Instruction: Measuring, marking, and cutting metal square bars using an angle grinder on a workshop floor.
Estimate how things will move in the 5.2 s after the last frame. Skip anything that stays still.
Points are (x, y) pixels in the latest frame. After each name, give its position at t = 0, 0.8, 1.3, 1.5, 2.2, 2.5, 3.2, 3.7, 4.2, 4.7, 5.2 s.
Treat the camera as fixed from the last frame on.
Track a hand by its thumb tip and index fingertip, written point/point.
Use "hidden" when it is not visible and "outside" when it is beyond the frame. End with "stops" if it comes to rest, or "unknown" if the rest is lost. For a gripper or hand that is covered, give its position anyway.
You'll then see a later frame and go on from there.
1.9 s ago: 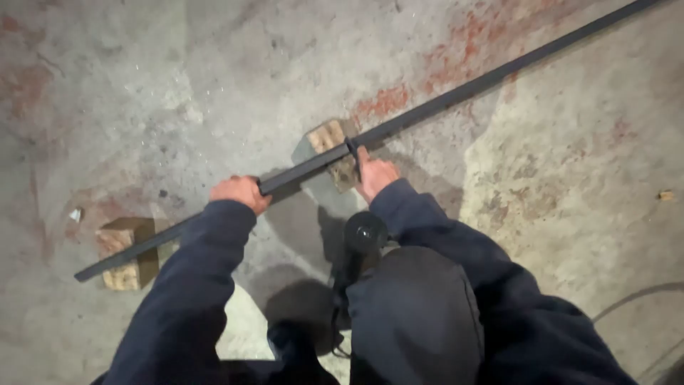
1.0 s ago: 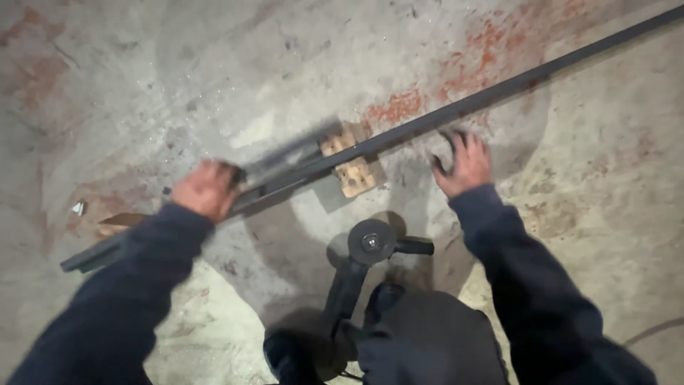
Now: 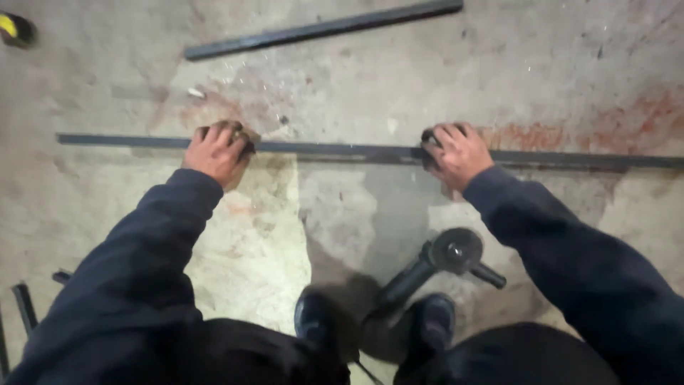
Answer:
long dark square metal bar: (369, 153) (515, 153) stops
angle grinder: (436, 263) (436, 263) (423, 253) (430, 304) outside outside (389, 292) outside outside outside (417, 214)
left hand: (251, 160)/(246, 141) (301, 181)/(300, 159) (422, 316)/(399, 255) (454, 345)/(415, 294) outside outside (451, 377)/(391, 318) outside/(460, 355) outside outside (424, 259)/(396, 245)
right hand: (429, 167)/(428, 144) (465, 177)/(469, 151) (467, 295)/(477, 279) (491, 365)/(505, 338) outside unknown

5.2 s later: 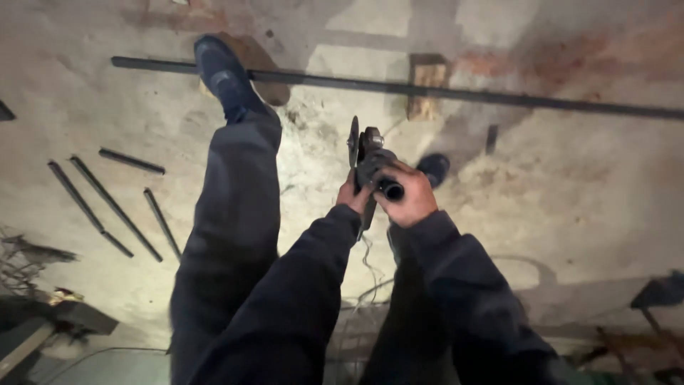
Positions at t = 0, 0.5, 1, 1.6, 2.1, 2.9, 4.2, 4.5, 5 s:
angle grinder: (369, 163) (364, 126) (362, 120) (363, 117) (363, 117) (364, 114) (366, 113) (366, 111) (367, 106)
left hand: (372, 183)/(359, 167) (366, 154)/(357, 142) (365, 148)/(357, 137) (369, 147)/(363, 141) (364, 146)/(360, 137) (370, 144)/(361, 136) (368, 147)/(359, 136) (370, 144)/(361, 135) (370, 139)/(360, 132)
right hand: (375, 192)/(377, 168) (362, 147)/(366, 134) (360, 137)/(364, 123) (360, 135)/(363, 116) (358, 130)/(363, 111) (363, 131)/(367, 112) (366, 126)/(369, 108) (366, 124)/(370, 109) (365, 118)/(370, 103)

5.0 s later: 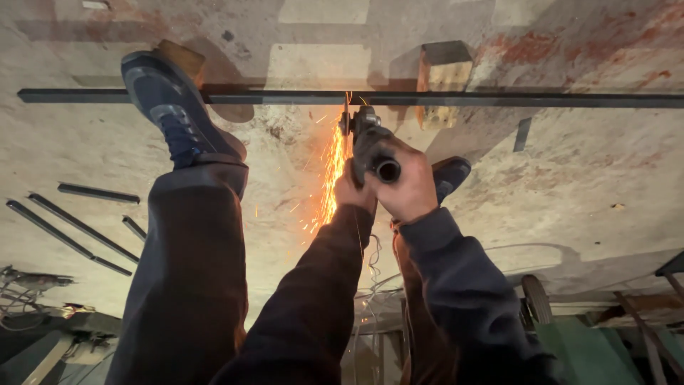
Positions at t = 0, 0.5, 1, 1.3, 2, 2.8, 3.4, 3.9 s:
left hand: (373, 170)/(359, 158) (374, 169)/(364, 160) (371, 164)/(366, 158) (373, 163)/(367, 157) (373, 161)/(369, 159) (373, 162)/(363, 157) (371, 163)/(364, 166) (364, 159)/(365, 155)
right hand: (366, 174)/(372, 153) (369, 167)/(373, 146) (365, 162)/(367, 140) (366, 159)/(368, 144) (365, 163)/(367, 143) (364, 166)/(370, 147) (361, 158)/(366, 142) (357, 159)/(364, 137)

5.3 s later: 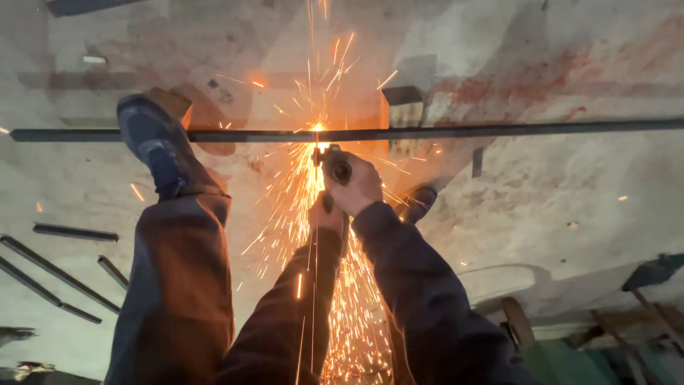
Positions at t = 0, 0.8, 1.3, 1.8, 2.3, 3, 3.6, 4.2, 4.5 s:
short dark square metal bar: hidden hidden (181, 133) (181, 133) (184, 128) (448, 136) (458, 129) stops
angle grinder: (335, 171) (336, 159) (357, 262) (339, 220) (324, 193) (333, 195) stops
left hand: (343, 197)/(333, 192) (342, 187)/(334, 189) (361, 276)/(341, 264) (324, 236)/(307, 211) (147, 143)/(141, 129) (376, 149)/(386, 132) (402, 135)/(410, 124) (406, 142)/(417, 127) (406, 142)/(415, 130)
right hand: (324, 164)/(332, 158) (327, 164)/(338, 156) (393, 274)/(391, 255) (365, 224)/(373, 215) (352, 195)/(356, 184) (361, 260)/(367, 248) (373, 264)/(374, 258) stops

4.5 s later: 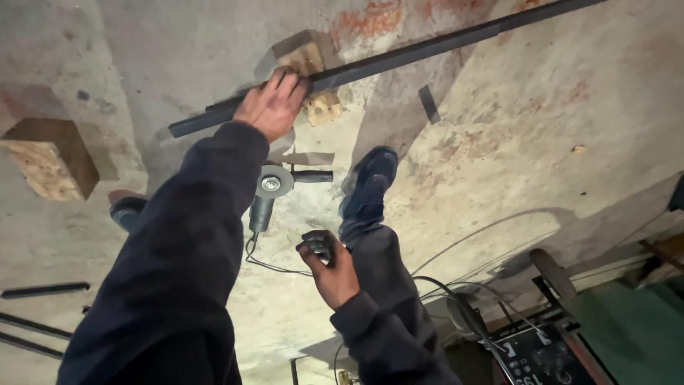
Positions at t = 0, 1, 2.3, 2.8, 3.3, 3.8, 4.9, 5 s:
long dark square metal bar: (390, 61) (390, 61) (225, 109) (240, 109) (236, 106) (402, 51) (243, 149) (206, 159)
short dark square metal bar: (355, 68) (365, 65) (232, 103) (249, 101) (249, 98) (350, 68) (263, 133) (232, 141)
left hand: (298, 102)/(302, 83) (255, 113)/(253, 93) (212, 129)/(203, 105) (223, 118)/(219, 114) (222, 116)/(216, 105) (240, 116)/(228, 96) (151, 178)/(148, 175) (98, 198)/(95, 193)
right hand: (302, 251)/(304, 243) (299, 247)/(301, 240) (300, 241)/(303, 238) (301, 244)/(304, 238) (300, 242)/(304, 238) (288, 244)/(294, 232) (366, 102)/(361, 84) (323, 112)/(327, 107)

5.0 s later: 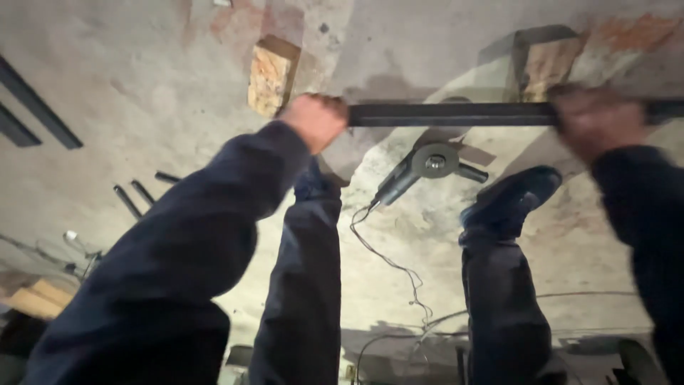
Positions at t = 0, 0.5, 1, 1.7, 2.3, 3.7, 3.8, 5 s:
long dark square metal bar: (486, 118) (434, 84) (465, 85) (449, 84) (463, 85) (544, 104) stops
short dark square metal bar: (465, 111) (352, 88) (356, 87) (357, 85) (359, 83) (370, 92) (391, 98) (403, 90)
small flat metal marking strip: (634, 138) (634, 138) (634, 138) (634, 138) (634, 138) (631, 142) (630, 143) (527, 99)
left hand: (333, 122)/(331, 117) (259, 91)/(258, 86) (234, 91)/(228, 96) (222, 93)/(218, 80) (222, 92)/(204, 82) (308, 106)/(294, 80) (422, 123)/(418, 81) (480, 101)/(470, 86)
right hand: (562, 113)/(568, 109) (450, 96)/(445, 77) (474, 98)/(477, 72) (520, 106)/(526, 82) (513, 105)/(528, 78) (604, 159)/(622, 155) (636, 158)/(662, 148) (531, 112)/(533, 107)

